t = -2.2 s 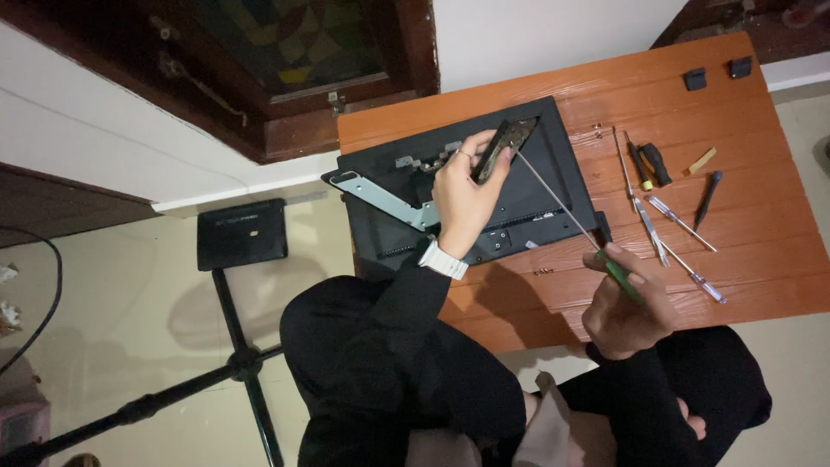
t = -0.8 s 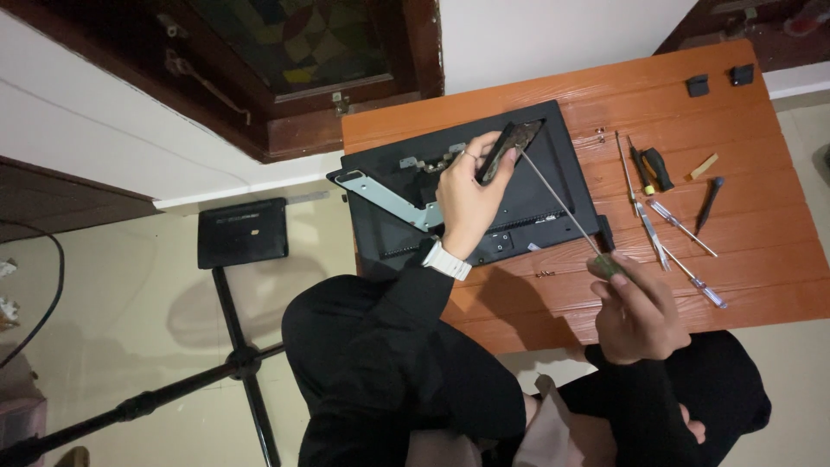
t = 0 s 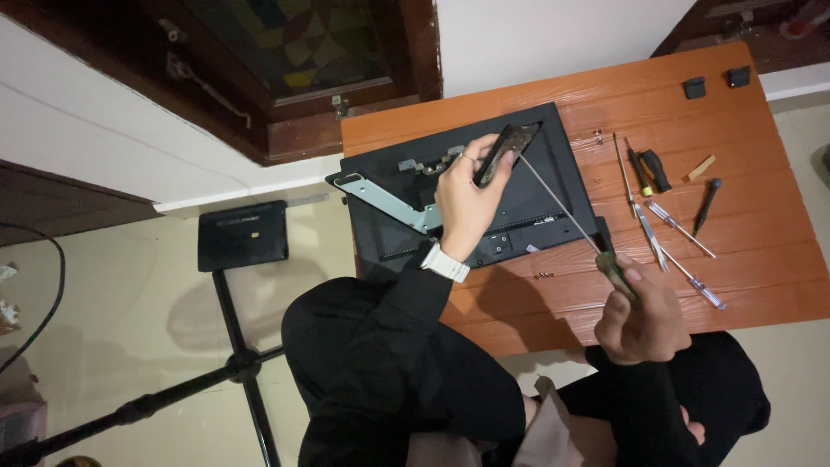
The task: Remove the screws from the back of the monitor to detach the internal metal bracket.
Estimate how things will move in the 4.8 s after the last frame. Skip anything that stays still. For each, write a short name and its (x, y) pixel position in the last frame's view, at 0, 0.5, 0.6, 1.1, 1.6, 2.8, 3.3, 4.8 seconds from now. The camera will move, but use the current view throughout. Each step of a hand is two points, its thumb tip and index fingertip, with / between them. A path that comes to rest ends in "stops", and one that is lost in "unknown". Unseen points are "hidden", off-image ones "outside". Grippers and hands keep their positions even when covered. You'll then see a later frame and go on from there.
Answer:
long green-handled screwdriver: (585, 235) (577, 240) (577, 240) (577, 241) (577, 241) (565, 242) stops
right hand: (623, 293)/(632, 272) (602, 302)/(612, 280) (600, 302)/(612, 280) (603, 290)/(618, 278) (584, 296)/(593, 280) (582, 306)/(599, 286) (572, 308)/(600, 289) (564, 308)/(606, 294)

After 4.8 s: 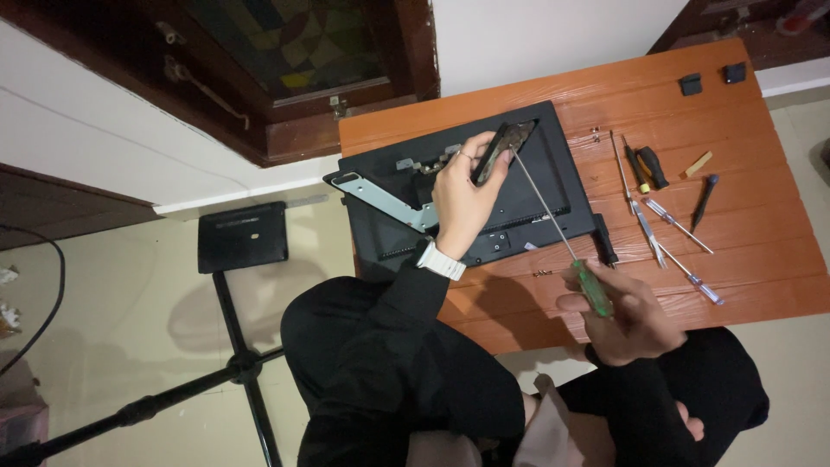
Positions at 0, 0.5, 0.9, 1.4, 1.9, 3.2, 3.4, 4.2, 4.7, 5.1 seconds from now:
long green-handled screwdriver: (564, 239) (561, 240) (560, 240) (560, 240) (565, 244) (549, 248) (553, 246) (562, 250) (557, 252) (565, 252)
V-shaped monitor stand with metal bracket: (492, 158) (492, 159) (492, 160) (493, 158) (495, 160) (497, 173) (499, 172) (499, 176) stops
left hand: (505, 155)/(495, 137) (506, 155)/(495, 138) (505, 157)/(495, 138) (505, 156)/(494, 140) (508, 160)/(496, 142) (473, 168)/(477, 174) (475, 157)/(476, 174) (457, 135)/(475, 179) stops
right hand: (561, 304)/(602, 289) (573, 307)/(586, 281) (568, 300)/(586, 281) (566, 302)/(592, 284) (557, 305)/(589, 288) (554, 310)/(565, 306) (552, 302)/(564, 303) (567, 286)/(575, 293) (557, 294)/(571, 295) (572, 289)/(575, 300)

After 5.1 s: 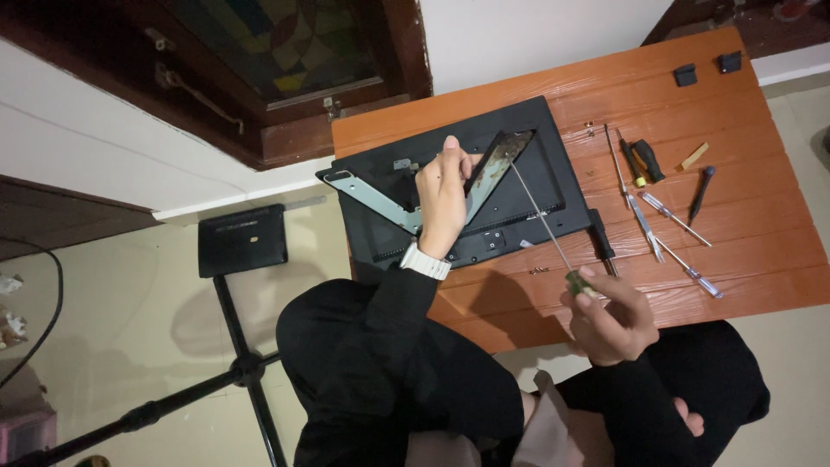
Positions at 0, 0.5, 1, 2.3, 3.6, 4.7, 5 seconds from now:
long green-handled screwdriver: (559, 249) (551, 252) (550, 252) (557, 253) (546, 255) (553, 232) (557, 236)
right hand: (567, 286)/(569, 297) (552, 293)/(563, 301) (549, 296)/(563, 301) (561, 291)/(578, 287) (538, 304)/(562, 289) (548, 280)/(583, 268) (555, 280)/(594, 279)

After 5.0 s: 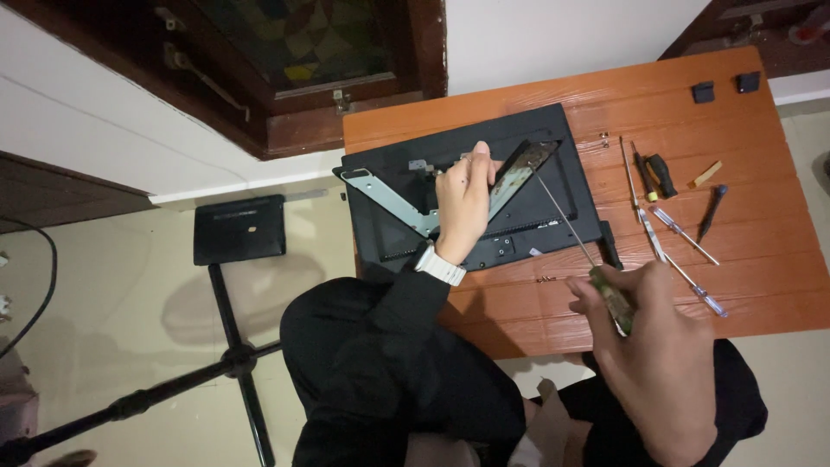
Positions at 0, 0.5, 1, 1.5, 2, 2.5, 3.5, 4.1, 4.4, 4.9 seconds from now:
long green-handled screwdriver: (581, 246) (584, 247) (567, 253) (581, 244) (595, 237) (586, 247) (591, 233) (595, 231) (586, 235) (583, 245)
left hand: (482, 150)/(487, 191) (482, 147)/(486, 191) (482, 152)/(486, 188) (486, 149)/(490, 190) (491, 153)/(499, 190) (488, 152)/(493, 168) (490, 149)/(488, 171) (497, 153)/(486, 177) (494, 153)/(485, 178) (505, 158)/(502, 155)
right hand: (577, 291)/(617, 292) (583, 282)/(617, 283) (550, 317)/(591, 297) (589, 310)/(613, 284) (616, 298)/(611, 259) (598, 306)/(614, 264) (606, 275)/(637, 269) (616, 270)/(625, 271) (586, 274)/(620, 268) (587, 284)/(616, 279)

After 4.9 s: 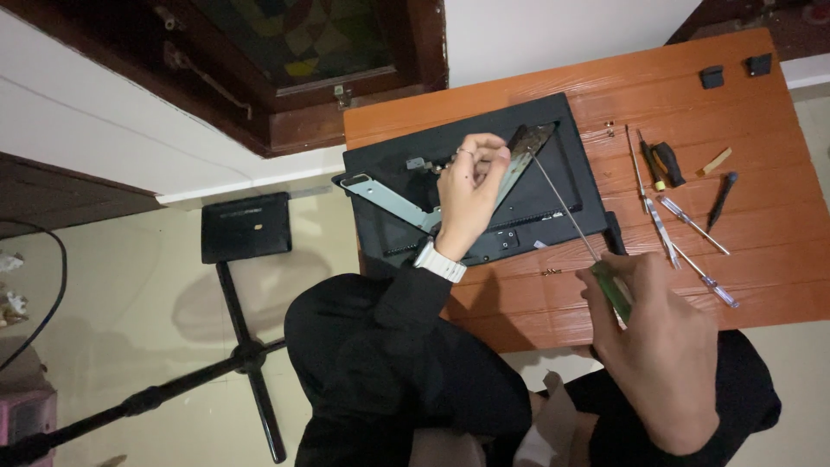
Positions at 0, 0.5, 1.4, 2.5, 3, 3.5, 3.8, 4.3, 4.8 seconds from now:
long green-handled screwdriver: (585, 241) (605, 230) (715, 268) (668, 290) (652, 282) (655, 281) (657, 283) (674, 291) (584, 346)
left hand: (505, 153)/(502, 149) (515, 161)/(514, 145) (518, 160)/(521, 147) (487, 140)/(495, 124) (481, 207)/(481, 163) (489, 191)/(480, 161) stops
right hand: (590, 281)/(620, 276) (609, 260)/(652, 266) (740, 292)/(749, 303) (721, 293)/(715, 295) (706, 288)/(696, 286) (708, 287)/(703, 286) (708, 288)/(698, 285) (732, 295)/(723, 298) (587, 392)/(596, 365)

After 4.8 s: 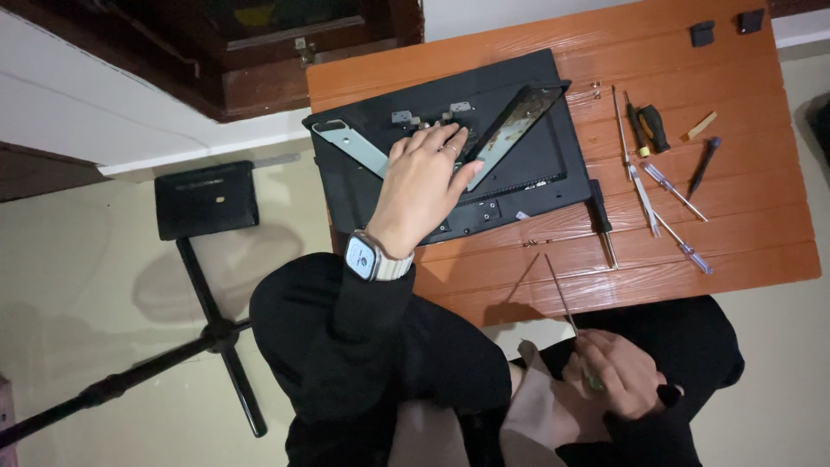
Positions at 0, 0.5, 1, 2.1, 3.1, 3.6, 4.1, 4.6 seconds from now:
long green-handled screwdriver: (572, 322) (573, 311) (580, 309) (588, 307) (589, 309) (586, 309) (580, 311) (594, 309)
small screw: (549, 241) (550, 241) (558, 241) (562, 241) (563, 243) (563, 243) (565, 244) (544, 245)
right hand: (574, 366)/(585, 340) (575, 331)/(579, 319) (583, 329)/(586, 321) (595, 327)/(598, 321) (592, 333)/(600, 324) (590, 330)/(593, 324) (579, 335)/(579, 327) (599, 341)/(613, 318)

